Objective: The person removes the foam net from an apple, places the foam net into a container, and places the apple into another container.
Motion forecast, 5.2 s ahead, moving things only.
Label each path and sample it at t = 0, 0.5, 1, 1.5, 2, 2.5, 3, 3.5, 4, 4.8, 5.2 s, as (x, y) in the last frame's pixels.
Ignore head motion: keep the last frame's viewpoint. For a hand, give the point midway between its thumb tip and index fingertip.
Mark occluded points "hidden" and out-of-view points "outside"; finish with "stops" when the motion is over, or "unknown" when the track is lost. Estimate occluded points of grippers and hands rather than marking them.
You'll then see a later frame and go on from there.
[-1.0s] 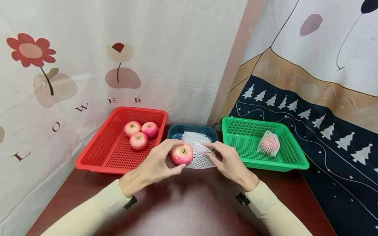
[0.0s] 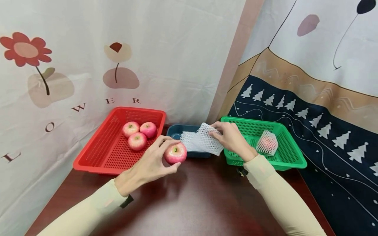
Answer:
red apple: (175, 153) (175, 153) (174, 154) (173, 153) (172, 153) (170, 152) (166, 149) (159, 145) (149, 141) (144, 146) (143, 152)
white foam net: (210, 138) (203, 125) (198, 133) (197, 136) (198, 136) (202, 135) stops
left hand: (175, 154) (174, 154) (172, 155) (170, 154) (170, 154) (169, 153) (165, 150) (157, 145) (146, 139) (143, 148) (142, 154)
right hand: (204, 132) (201, 120) (195, 129) (188, 141) (188, 143) (190, 142) (192, 140) (193, 142) (199, 143) (214, 143) (218, 143)

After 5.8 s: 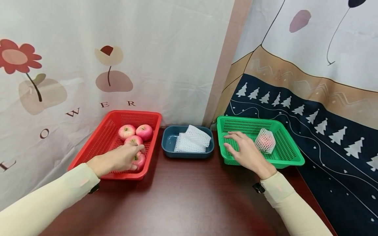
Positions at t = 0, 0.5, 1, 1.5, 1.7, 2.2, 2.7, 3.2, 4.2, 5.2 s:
white foam net: (266, 140) (266, 140) (266, 140) (266, 140) (266, 140) (266, 140) (266, 140) (266, 140) (259, 143) (257, 141)
left hand: (136, 163) (136, 162) (137, 152) (145, 142) (152, 144) (174, 152) (192, 157) (205, 157) (221, 150) unknown
right hand: (220, 141) (221, 140) (223, 139) (225, 138) (226, 137) (232, 136) (237, 134) (242, 131) (254, 127) (258, 136)

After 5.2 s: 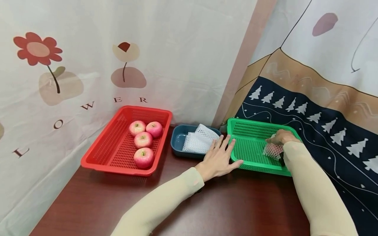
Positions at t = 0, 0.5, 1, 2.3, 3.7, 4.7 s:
red apple: (274, 149) (273, 148) (270, 147) (270, 140) (251, 138) (244, 139)
white foam net: (273, 148) (271, 148) (268, 146) (266, 142) (249, 146) (240, 146)
right hand: (269, 140) (267, 142) (264, 143) (262, 142) (245, 137) (238, 137)

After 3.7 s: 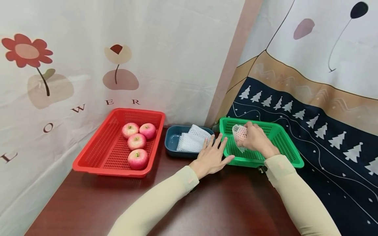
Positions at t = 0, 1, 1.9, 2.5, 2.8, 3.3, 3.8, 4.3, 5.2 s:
red apple: (242, 136) (236, 136) (225, 148) (214, 158) (206, 167) (198, 175) (199, 175) (200, 175) (197, 173)
white foam net: (240, 136) (234, 135) (222, 147) (212, 158) (203, 165) (195, 174) stops
left hand: (225, 146) (213, 150) (193, 159) (186, 162) (182, 164) (180, 166) (179, 169) (182, 172) (184, 173)
right hand: (236, 135) (230, 135) (217, 147) (205, 158) (198, 167) (190, 175) (191, 174) (194, 174) (190, 174)

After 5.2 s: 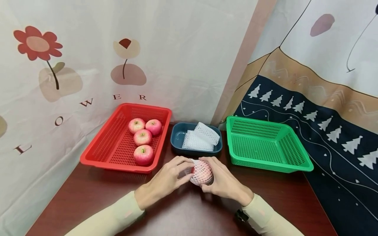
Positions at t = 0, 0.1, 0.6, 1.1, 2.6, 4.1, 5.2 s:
red apple: (203, 172) (203, 172) (200, 173) (197, 174) (190, 165) (187, 164) (187, 159)
white foam net: (201, 172) (201, 172) (201, 172) (203, 174) (199, 166) (200, 164) (204, 167)
left hand: (189, 172) (189, 171) (192, 173) (194, 174) (188, 166) (186, 165) (186, 159)
right hand: (195, 173) (195, 172) (194, 173) (195, 172) (202, 165) (205, 163) (200, 163)

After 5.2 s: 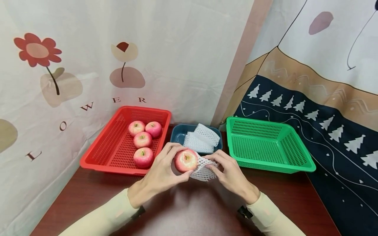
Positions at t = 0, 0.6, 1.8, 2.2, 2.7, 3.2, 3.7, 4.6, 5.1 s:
red apple: (186, 161) (182, 157) (173, 152) (171, 152) (170, 151) (169, 150) (164, 145) (155, 140) (149, 137)
white foam net: (203, 168) (206, 165) (205, 123) (204, 120) (198, 133) (199, 136) (201, 132) (202, 131) (205, 126)
left hand: (185, 161) (181, 157) (172, 152) (171, 152) (170, 151) (169, 149) (163, 144) (154, 138) (146, 136)
right hand: (199, 165) (206, 156) (209, 122) (208, 121) (195, 139) (191, 144) (197, 138) (202, 135) (206, 133)

